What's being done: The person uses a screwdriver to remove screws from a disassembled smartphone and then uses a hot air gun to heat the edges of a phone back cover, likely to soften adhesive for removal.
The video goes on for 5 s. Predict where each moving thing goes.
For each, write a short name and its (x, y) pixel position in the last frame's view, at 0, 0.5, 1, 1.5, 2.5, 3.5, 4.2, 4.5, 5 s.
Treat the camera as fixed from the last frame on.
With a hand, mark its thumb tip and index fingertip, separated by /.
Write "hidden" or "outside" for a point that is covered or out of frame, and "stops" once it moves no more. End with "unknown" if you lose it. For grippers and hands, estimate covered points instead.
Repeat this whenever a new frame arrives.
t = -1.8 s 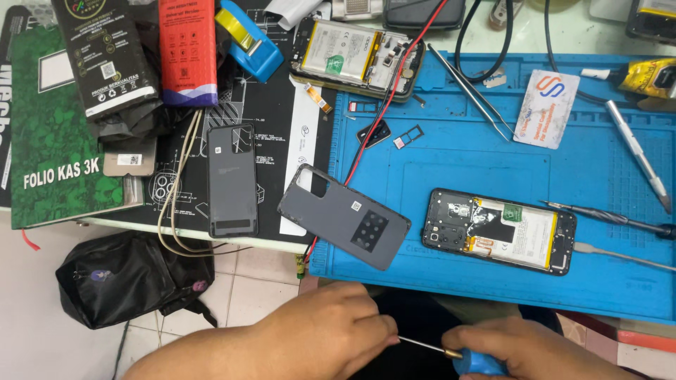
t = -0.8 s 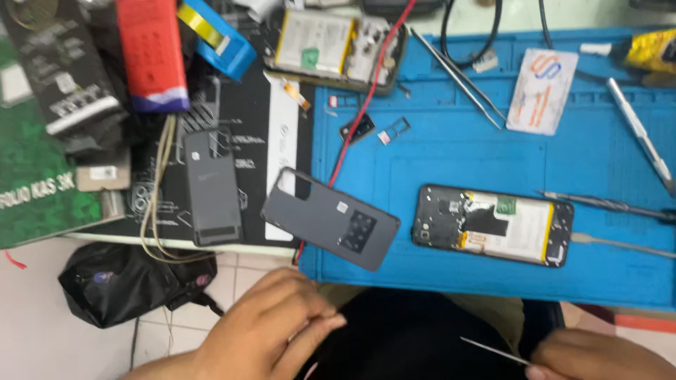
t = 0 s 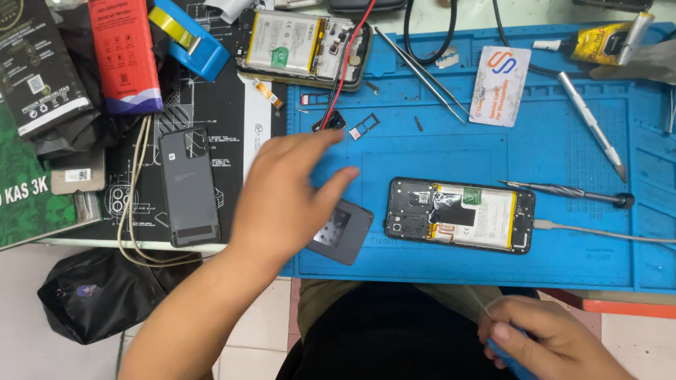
dark gray phone back cover with dotted black patch: (327, 227) (318, 228) (279, 278) (297, 239) (263, 248) (298, 247) (308, 245) (313, 247) (327, 254)
blue electric rotary tool with thin metal shaft: (509, 356) (439, 326) (401, 319) (407, 301) (376, 312) (385, 314) (385, 314) (393, 316) (394, 319)
left hand: (353, 173)/(340, 132) (299, 229)/(259, 173) (241, 295)/(248, 248) (117, 339)/(165, 194) (202, 295)/(222, 239) (196, 279)/(251, 213) (202, 271)/(268, 214) (195, 274)/(276, 207) (207, 275)/(294, 220)
right hand: (491, 328)/(489, 337) (409, 313)/(398, 291) (370, 317)/(351, 291) (392, 264)/(373, 249) (375, 331)/(363, 279) (385, 334)/(376, 281) (384, 333)/(374, 277) (391, 333)/(384, 279) (395, 338)/(385, 281)

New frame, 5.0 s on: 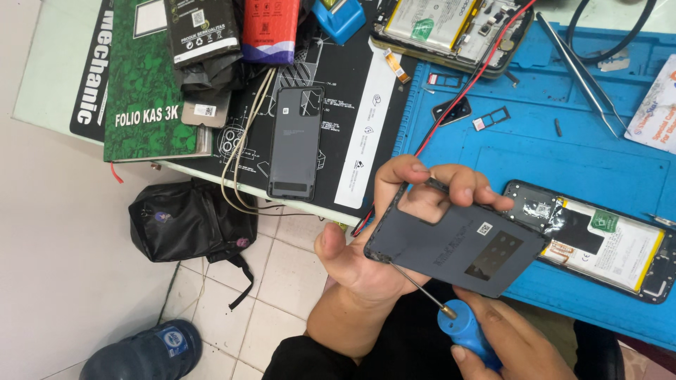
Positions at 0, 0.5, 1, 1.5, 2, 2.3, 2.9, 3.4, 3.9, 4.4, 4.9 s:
dark gray phone back cover with dotted black patch: (456, 240) (455, 229) (442, 219) (436, 217) (440, 221) (445, 222) (454, 233) (460, 236) (458, 235) (458, 236) (470, 248)
blue electric rotary tool with thin metal shaft: (463, 327) (466, 326) (467, 323) (460, 327) (459, 328) (474, 329) (456, 330) (456, 332) (453, 335) (453, 337) (484, 349)
left hand: (321, 228)/(420, 196) (329, 224)/(415, 180) (320, 227)/(399, 180) (321, 238)/(388, 178) (319, 233)/(389, 183) (347, 218)/(396, 179) (326, 225)/(401, 189) (338, 228)/(407, 203) (347, 233)/(408, 211) (326, 246)/(420, 213) (384, 242)/(422, 214)
right hand: (457, 346)/(461, 287) (460, 346)/(465, 288) (461, 344)/(468, 285) (454, 348)/(461, 289) (453, 351)/(458, 290) (466, 350)/(471, 289) (451, 352)/(456, 293) (449, 353)/(454, 294) (444, 356)/(448, 297) (445, 359)/(448, 297) (455, 373)/(463, 314)

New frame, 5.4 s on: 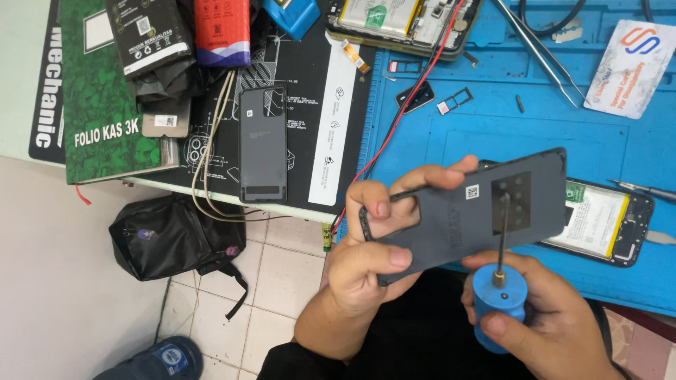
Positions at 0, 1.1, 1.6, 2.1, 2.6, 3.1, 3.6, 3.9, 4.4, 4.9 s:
dark gray phone back cover with dotted black patch: (465, 215) (438, 205) (445, 206) (482, 187) (441, 146) (373, 109) (376, 115) (376, 115) (412, 116) (430, 116)
blue electric rotary tool with thin metal shaft: (499, 297) (452, 318) (448, 320) (489, 275) (510, 250) (481, 288) (478, 291) (476, 292) (471, 294) (468, 294)
left hand: (395, 252)/(384, 212) (342, 204)/(359, 210) (336, 209)/(365, 208) (390, 238)/(392, 169) (379, 208)/(386, 138) (340, 196)/(319, 120) (340, 196)/(324, 121) (343, 199)/(325, 124) (368, 200)/(401, 130) (338, 176)/(415, 135)
right hand: (485, 320)/(474, 264) (446, 341)/(442, 278) (444, 342)/(440, 280) (483, 296)/(462, 240) (501, 282)/(499, 207) (472, 315)/(477, 248) (469, 312)/(475, 251) (468, 314)/(474, 252) (463, 315)/(468, 254) (458, 315)/(463, 253)

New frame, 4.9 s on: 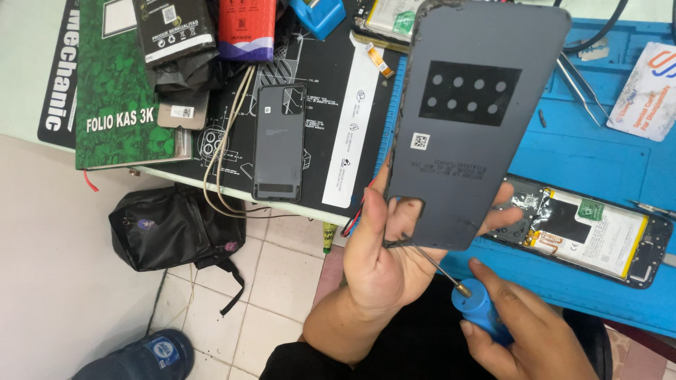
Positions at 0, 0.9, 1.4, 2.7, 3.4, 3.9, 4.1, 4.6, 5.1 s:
dark gray phone back cover with dotted black patch: (463, 127) (424, 131) (420, 135) (311, 197) (327, 203) (326, 200) (333, 198) (354, 192) (355, 190)
blue electric rotary tool with thin metal shaft: (477, 306) (460, 318) (442, 323) (466, 306) (458, 314) (461, 313) (462, 313) (466, 317) (479, 317)
left hand: (364, 181)/(442, 145) (369, 213)/(371, 150) (385, 238)/(361, 147) (298, 227)/(332, 160) (300, 230)/(338, 167) (302, 226)/(337, 166) (308, 223)/(340, 163) (325, 219)/(370, 165) (330, 218)/(378, 166)
right hand: (465, 327)/(475, 264) (455, 338)/(455, 277) (435, 341)/(433, 284) (464, 332)/(462, 267) (451, 337)/(451, 277) (454, 333)/(457, 273) (455, 335)/(458, 275) (459, 338)/(463, 279) (471, 335)/(478, 280)

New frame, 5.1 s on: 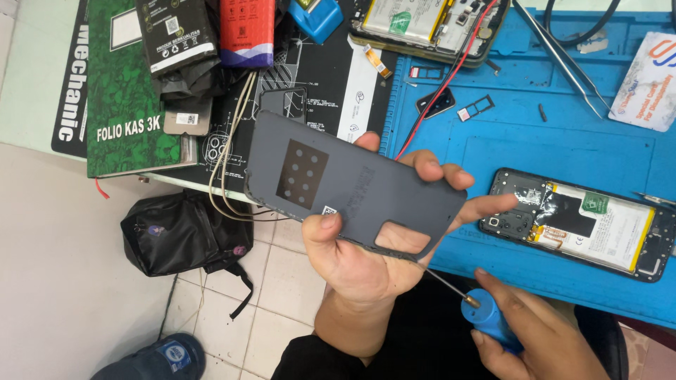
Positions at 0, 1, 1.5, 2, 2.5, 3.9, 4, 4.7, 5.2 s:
dark gray phone back cover with dotted black patch: (353, 187) (364, 188) (371, 186) (367, 193) (366, 202) (374, 201) (374, 202) (361, 210) (364, 214)
blue electric rotary tool with thin metal shaft: (485, 315) (497, 314) (499, 312) (485, 306) (482, 311) (475, 308) (475, 308) (458, 302) (454, 300)
left hand: (329, 215)/(374, 162) (341, 213)/(388, 166) (349, 215)/(403, 169) (302, 219)/(414, 163) (306, 227)/(410, 180) (314, 224)/(429, 179) (311, 230)/(426, 183) (293, 254)/(412, 184) (293, 277)/(418, 198)
right hand: (478, 333)/(483, 277) (490, 337)/(491, 276) (493, 333)/(492, 276) (476, 327)/(476, 269) (477, 330)/(474, 275) (467, 328)/(469, 274) (465, 327)/(467, 272) (452, 319)/(453, 268) (450, 319)/(450, 265)

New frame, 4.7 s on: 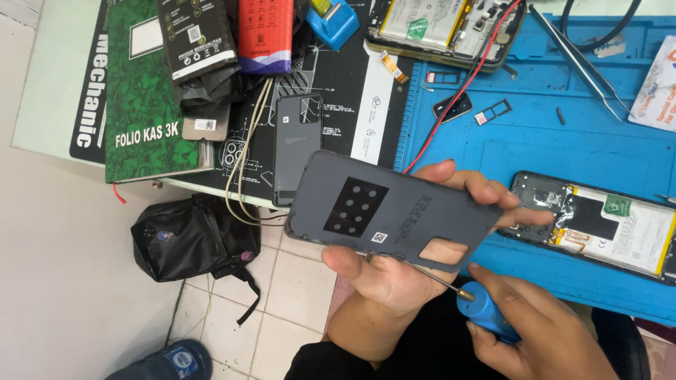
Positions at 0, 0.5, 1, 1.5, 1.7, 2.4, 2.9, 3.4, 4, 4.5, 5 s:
dark gray phone back cover with dotted black patch: (391, 213) (394, 217) (424, 200) (446, 210) (472, 234) (422, 224) (412, 199) (431, 204) (436, 196) (418, 193) (423, 198)
blue electric rotary tool with thin metal shaft: (481, 306) (477, 304) (505, 305) (518, 310) (510, 316) (520, 299) (504, 302) (495, 303) (472, 289) (495, 295) (480, 293)
left hand: (322, 257)/(444, 186) (322, 281)/(449, 200) (351, 220)/(472, 174) (338, 209)/(416, 167) (370, 209)/(444, 176) (328, 217)/(369, 134) (325, 216)/(374, 158) (340, 214)/(396, 165) (351, 197)/(403, 154) (330, 200)/(385, 155) (305, 203)/(394, 158)
right hand: (474, 324)/(475, 272) (472, 324)/(472, 269) (501, 328)/(486, 266) (508, 345)/(502, 269) (504, 346)/(495, 277) (515, 318)/(495, 257) (497, 330)/(489, 262) (487, 329)/(484, 268) (470, 320)/(466, 260) (490, 325)/(485, 263) (475, 324)/(470, 260)

